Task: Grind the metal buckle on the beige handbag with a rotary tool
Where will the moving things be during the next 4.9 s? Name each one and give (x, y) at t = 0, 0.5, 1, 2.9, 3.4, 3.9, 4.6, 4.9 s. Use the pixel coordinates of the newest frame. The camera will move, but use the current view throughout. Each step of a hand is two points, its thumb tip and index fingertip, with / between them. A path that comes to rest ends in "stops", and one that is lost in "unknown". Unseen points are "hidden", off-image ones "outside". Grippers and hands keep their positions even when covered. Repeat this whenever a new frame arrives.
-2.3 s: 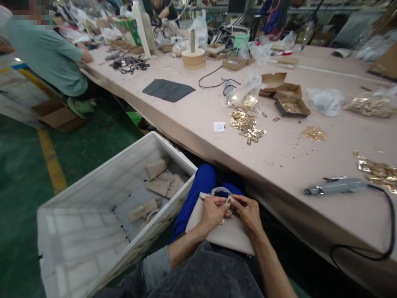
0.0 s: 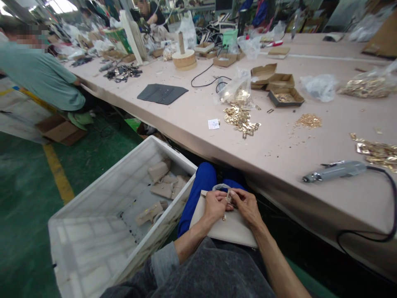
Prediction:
beige handbag: (223, 221) (222, 221) (215, 207) hidden hidden (220, 218) stops
gold metal buckle: (229, 197) (229, 196) (228, 197) hidden hidden (238, 177) (229, 194) (229, 195)

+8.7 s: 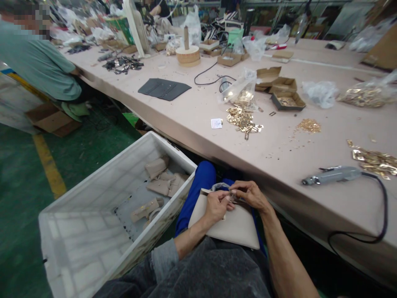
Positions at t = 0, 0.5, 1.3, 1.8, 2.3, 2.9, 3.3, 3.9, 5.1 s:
beige handbag: (225, 221) (225, 221) (228, 209) (231, 203) (231, 204) (231, 204) (230, 203) (231, 203) (228, 221)
gray corded rotary tool: (332, 175) (332, 175) (332, 174) (351, 178) (376, 173) (370, 170) (368, 168) (369, 171) (288, 192)
right hand: (232, 192)/(230, 192) (234, 185)/(230, 185) (323, 167)/(359, 175) (356, 162)/(356, 166) (394, 158)/(389, 169) (393, 158)/(383, 171) (382, 157)/(381, 170) (387, 159)/(383, 173) (273, 177)/(278, 182)

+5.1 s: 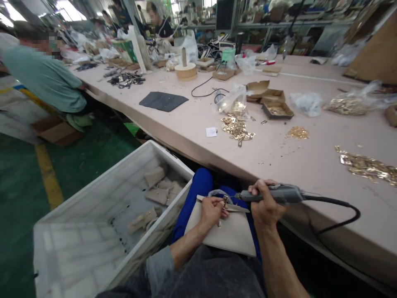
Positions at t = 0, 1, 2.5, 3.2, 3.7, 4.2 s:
beige handbag: (222, 228) (217, 228) (221, 217) stops
gray corded rotary tool: (271, 195) (244, 195) (339, 172) stops
right hand: (258, 181)/(264, 185) (228, 185)/(232, 189) (340, 162)/(350, 170) (337, 158)/(347, 165) (336, 157)/(345, 165) (338, 159)/(349, 169)

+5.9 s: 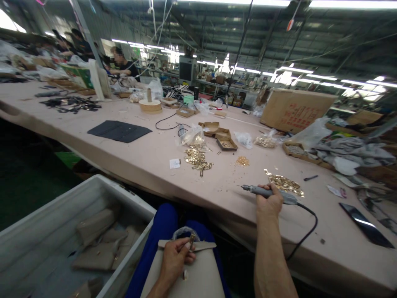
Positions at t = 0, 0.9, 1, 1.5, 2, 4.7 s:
beige handbag: (187, 268) (188, 280) (187, 279) (186, 280) (188, 281) outside
gray corded rotary tool: (254, 202) (217, 231) (217, 231) (203, 234) (195, 242) (248, 194)
left hand: (194, 239)/(195, 239) (192, 240)/(196, 239) (192, 241)/(196, 240) (191, 246)/(196, 245) (191, 245)/(189, 253) (198, 244)/(194, 250)

